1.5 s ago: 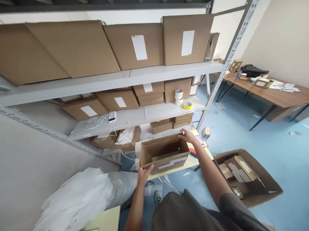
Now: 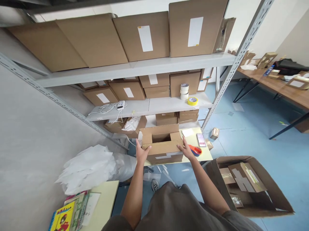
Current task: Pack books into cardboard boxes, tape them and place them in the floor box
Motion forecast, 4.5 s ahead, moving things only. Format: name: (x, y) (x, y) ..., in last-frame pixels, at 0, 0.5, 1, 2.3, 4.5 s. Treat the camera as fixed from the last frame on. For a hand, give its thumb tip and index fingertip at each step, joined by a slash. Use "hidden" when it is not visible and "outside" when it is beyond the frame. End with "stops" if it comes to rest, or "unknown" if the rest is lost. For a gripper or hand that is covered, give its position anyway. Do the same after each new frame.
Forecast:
cardboard box with white labels: (162, 144) (163, 148) (162, 147) (160, 145) (177, 155)
orange and blue tape dispenser: (195, 151) (195, 151) (195, 151) (192, 146) (177, 145)
left hand: (151, 146)/(137, 138) (151, 140)/(151, 139) (149, 142)/(147, 141) (148, 141)/(145, 141) (167, 136)/(170, 139)
right hand: (178, 145)/(182, 135) (178, 143)/(179, 137) (179, 143)/(180, 138) (192, 146)/(193, 147) (179, 147)/(178, 144)

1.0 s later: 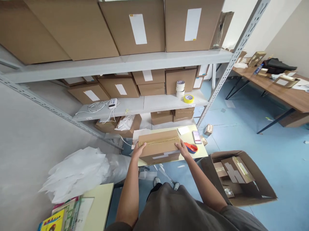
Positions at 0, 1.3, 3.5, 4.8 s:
cardboard box with white labels: (159, 147) (157, 145) (175, 155) (176, 151)
orange and blue tape dispenser: (191, 148) (188, 145) (174, 144) (181, 143)
left hand: (145, 142)/(143, 141) (144, 142)/(141, 141) (164, 136)/(167, 139) (162, 141)/(161, 144)
right hand: (176, 143)/(177, 137) (188, 145)/(190, 145) (176, 147)/(175, 143) (182, 144)/(187, 144)

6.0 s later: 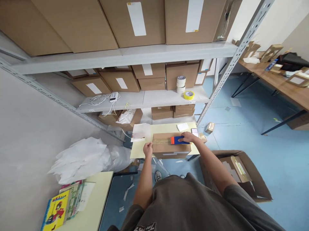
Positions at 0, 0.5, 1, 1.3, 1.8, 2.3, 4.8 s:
cardboard box with white labels: (170, 146) (170, 146) (170, 146) (172, 145) (173, 143) hidden (164, 132)
orange and blue tape dispenser: (179, 140) (175, 140) (174, 141) (177, 140) (204, 139) hidden (196, 147)
right hand: (178, 141)/(181, 140) (174, 140)/(178, 140) (173, 141)/(178, 140) (176, 141)/(180, 139) (203, 139)/(208, 140) (193, 142)/(195, 141) (179, 136)/(180, 135)

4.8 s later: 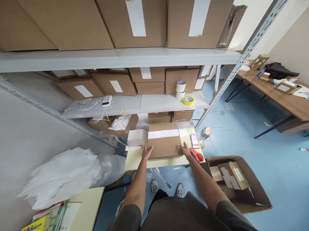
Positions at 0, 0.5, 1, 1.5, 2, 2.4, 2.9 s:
left hand: (153, 147)/(147, 145) (149, 146)/(142, 139) (154, 149)/(150, 139) (157, 139)/(160, 134) (156, 155)/(151, 141) (158, 154)/(154, 146) (159, 155)/(153, 143)
right hand: (179, 145)/(181, 143) (188, 140)/(183, 139) (185, 142)/(182, 139) (172, 135)/(169, 133) (174, 152)/(177, 137) (170, 140)/(171, 130) (164, 137)/(164, 130)

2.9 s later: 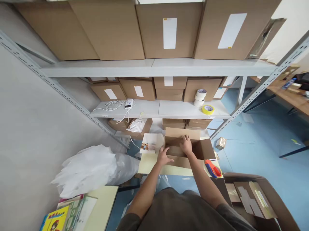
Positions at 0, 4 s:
left hand: (175, 163)/(169, 150) (158, 144)/(153, 141)
right hand: (180, 144)/(181, 137) (206, 144)/(204, 139)

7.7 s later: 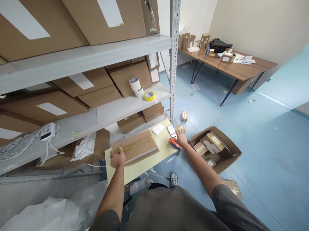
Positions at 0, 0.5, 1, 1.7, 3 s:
orange and blue tape dispenser: (174, 144) (176, 143) (161, 145) (130, 148) (137, 143)
left hand: (120, 148)/(112, 151) (120, 148)/(113, 152) (120, 147)/(113, 151) (115, 146)/(118, 144) (111, 155)/(114, 160)
right hand: (174, 138)/(175, 132) (173, 150)/(174, 145) unknown

